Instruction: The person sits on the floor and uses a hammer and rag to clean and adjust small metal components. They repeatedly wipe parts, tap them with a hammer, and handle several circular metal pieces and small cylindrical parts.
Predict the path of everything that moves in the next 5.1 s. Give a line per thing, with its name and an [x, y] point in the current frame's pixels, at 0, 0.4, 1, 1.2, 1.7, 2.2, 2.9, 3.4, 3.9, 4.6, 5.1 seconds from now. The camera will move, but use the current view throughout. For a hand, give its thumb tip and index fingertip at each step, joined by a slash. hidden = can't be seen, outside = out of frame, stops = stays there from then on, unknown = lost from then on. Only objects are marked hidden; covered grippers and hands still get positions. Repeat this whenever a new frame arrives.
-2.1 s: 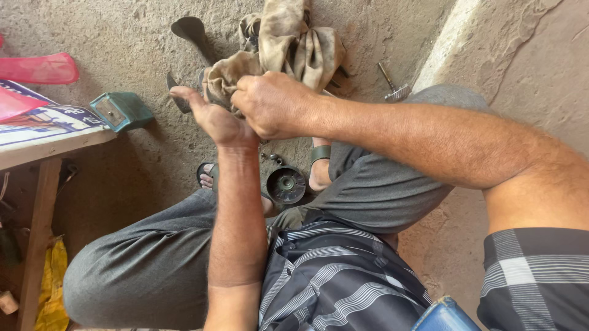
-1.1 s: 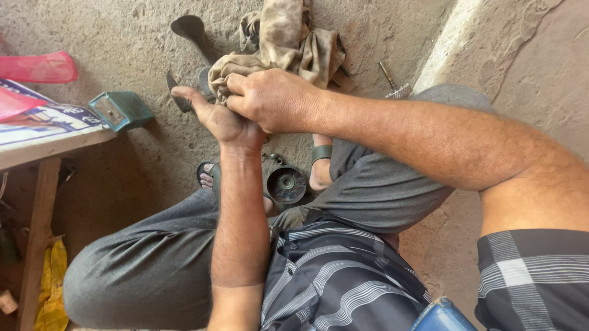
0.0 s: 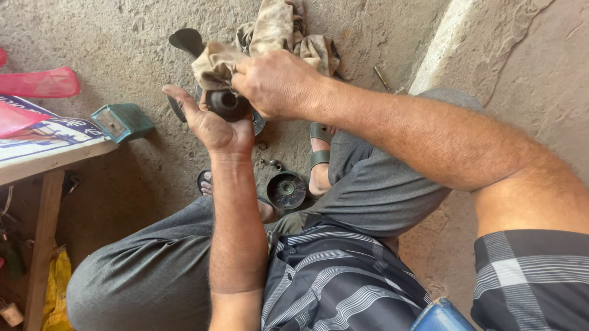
dirty beige rag: [271, 41] [249, 63] [240, 25] [262, 48] [264, 45] [272, 57] [280, 45] stops
round domed metal cap: [227, 101] [222, 97] [230, 98] [227, 109] [203, 99] [197, 115] [207, 95] [212, 101] stops
steel ball-peen hammer: [323, 102] [323, 102] [323, 102] [323, 102] [323, 102] [323, 102] [329, 92] [324, 91] [316, 98] [297, 130] [237, 100]
left hand: [168, 95]/[215, 63] [163, 89]/[211, 64] [189, 82]/[214, 69] [191, 82]/[210, 66] [166, 93]/[182, 81] [191, 107]/[175, 102] [206, 98]/[189, 91] [209, 100]/[198, 100] [210, 107]/[198, 104] [209, 111]/[196, 102] [210, 106]/[195, 99]
right hand: [251, 88]/[253, 84] [265, 67]/[259, 65] [228, 78]/[225, 75] [229, 93]/[226, 90] [270, 100]/[277, 93] [324, 39]/[333, 28] [314, 88]/[316, 82] [303, 102]/[302, 98] [297, 118]/[295, 107] [276, 121]/[280, 118] [235, 114]/[241, 101]

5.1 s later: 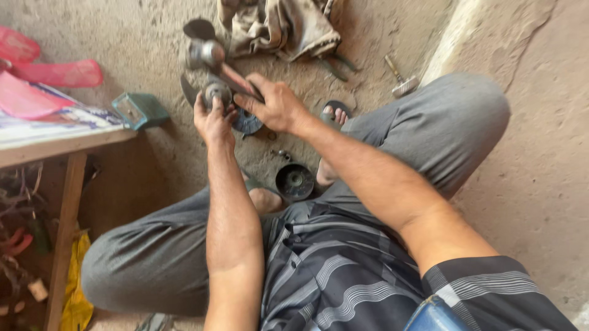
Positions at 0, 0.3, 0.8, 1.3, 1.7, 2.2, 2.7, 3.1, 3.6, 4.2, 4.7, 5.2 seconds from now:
round domed metal cap: [217, 95] [222, 96] [221, 92] [220, 93] [216, 90] [220, 88] [226, 90] [224, 88] [228, 89] [217, 90] [223, 93] [224, 90]
steel ball-peen hammer: [235, 78] [240, 85] [237, 79] [241, 84] [237, 81] [243, 76] [249, 79] [238, 75] [242, 75] [242, 81] [230, 81] [232, 70]
right hand: [239, 100]/[245, 88] [246, 98]/[252, 81] [246, 89]/[249, 69] [249, 93]/[251, 72] [247, 93]/[250, 74] [251, 88]/[257, 73] [253, 90]/[259, 75] [249, 90]/[251, 69] [251, 89]/[253, 68] [252, 93]/[259, 79] [246, 95]/[248, 72] [249, 90]/[251, 66]

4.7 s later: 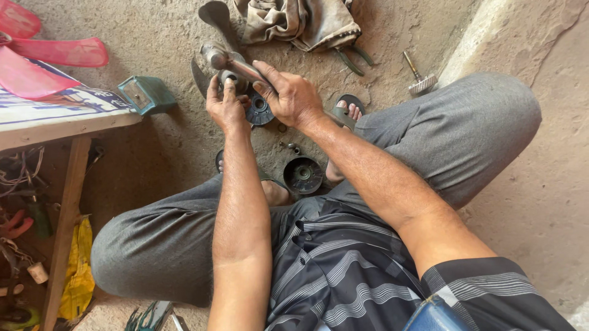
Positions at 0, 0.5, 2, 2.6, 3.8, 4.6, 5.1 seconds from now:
steel ball-peen hammer: [242, 69] [245, 58] [249, 74] [255, 78] [255, 70] [248, 71] [245, 60]
right hand: [256, 85]/[259, 61] [260, 80]/[263, 55] [255, 86]/[261, 68] [262, 86]/[266, 71] [264, 81]/[272, 72] [256, 86]/[261, 68] [259, 77]/[259, 53]

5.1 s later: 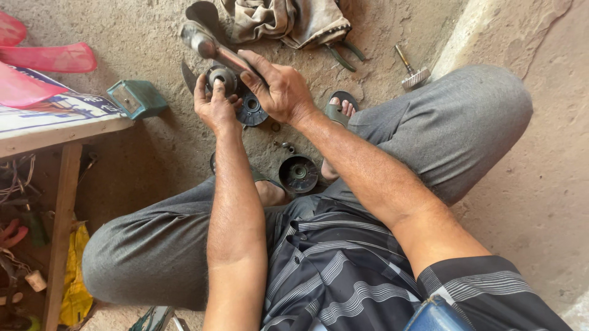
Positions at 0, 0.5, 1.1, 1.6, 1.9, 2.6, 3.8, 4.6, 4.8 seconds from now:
steel ball-peen hammer: [230, 59] [244, 67] [247, 66] [236, 71] [242, 63] [231, 57] [245, 69] [265, 54] [290, 48]
left hand: [219, 82]/[203, 74] [213, 83]/[199, 86] [216, 81]/[199, 75] [219, 77]/[202, 70] [217, 77]/[201, 69] [218, 75]/[203, 65] [212, 78]/[202, 83] [221, 84]/[207, 82] [224, 85]/[210, 84]
right hand: [245, 76]/[245, 51] [251, 79]/[259, 68] [256, 77]/[260, 70] [245, 86]/[248, 64] [251, 75]/[253, 62] [247, 78]/[248, 54] [254, 81]/[260, 71] [270, 70]/[276, 68] [297, 68]/[303, 56]

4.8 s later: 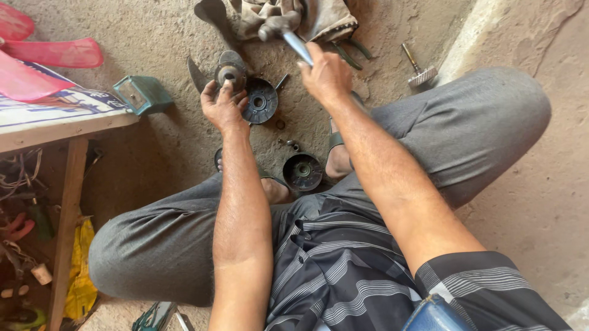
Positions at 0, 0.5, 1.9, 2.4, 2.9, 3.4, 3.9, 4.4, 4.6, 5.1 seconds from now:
dirty beige rag: [299, 17] [299, 17] [299, 17] [299, 17] [299, 17] [299, 17] [292, 10] outside outside [348, 45]
round domed metal cap: [230, 77] [246, 70] [242, 101] [253, 100] stops
steel ball-peen hammer: [296, 44] [325, 67] [320, 67] [320, 67] [321, 67] [322, 63] [332, 85] stops
small metal spring ring: [281, 124] [281, 124] [281, 124] [281, 124] [281, 124] [286, 123] [284, 122] [302, 117] [299, 92] [216, 58]
left hand: [229, 81]/[216, 80] [250, 85]/[249, 83] [246, 105]/[242, 106] [283, 115]/[277, 113] [298, 150]/[299, 152] [298, 133]/[289, 128] [293, 133]/[292, 125] [307, 117]/[300, 115] [303, 89]/[301, 95] [200, 63]/[206, 42]
right hand: [303, 65]/[309, 52] [335, 88]/[339, 77] [325, 93]/[332, 85] [324, 93]/[332, 83] [324, 93]/[334, 82] [314, 91]/[330, 77] [323, 44]/[337, 33] outside outside [267, 5]/outside

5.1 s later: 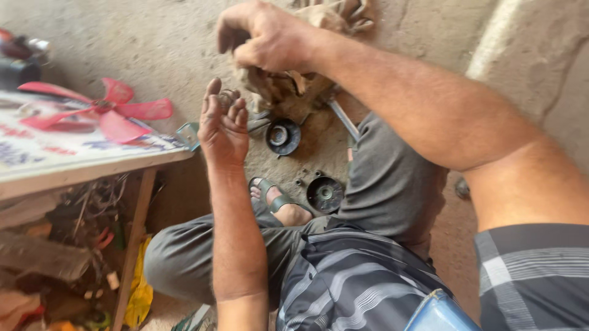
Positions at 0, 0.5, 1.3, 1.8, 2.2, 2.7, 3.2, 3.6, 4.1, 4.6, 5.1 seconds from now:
dirty beige rag: [294, 74] [289, 22] [269, 22] [278, 24] [274, 16] [256, 34] [271, 31] [274, 28] [264, 33] [269, 29] [252, 63]
small metal spring ring: [225, 98] [224, 94] [221, 86] hidden hidden hidden hidden hidden hidden hidden hidden
left hand: [208, 101]/[214, 86] [205, 86]/[220, 69] [200, 92]/[216, 81] [207, 94]/[220, 84] [241, 99]/[245, 102] [210, 94]/[206, 82] [229, 87]/[226, 76] [223, 94]/[226, 80] [217, 92]/[210, 81] [222, 95]/[215, 90] [229, 95]/[221, 89]
right hand: [242, 55]/[222, 47] [224, 71]/[227, 55] [242, 35]/[238, 43] [233, 94]/[228, 91] [219, 65]/[220, 68] [235, 83]/[225, 80] [234, 77]/[232, 80] [229, 99]/[227, 90] [220, 92]/[221, 88] [220, 83]/[216, 81] [268, 45]/[271, 38]

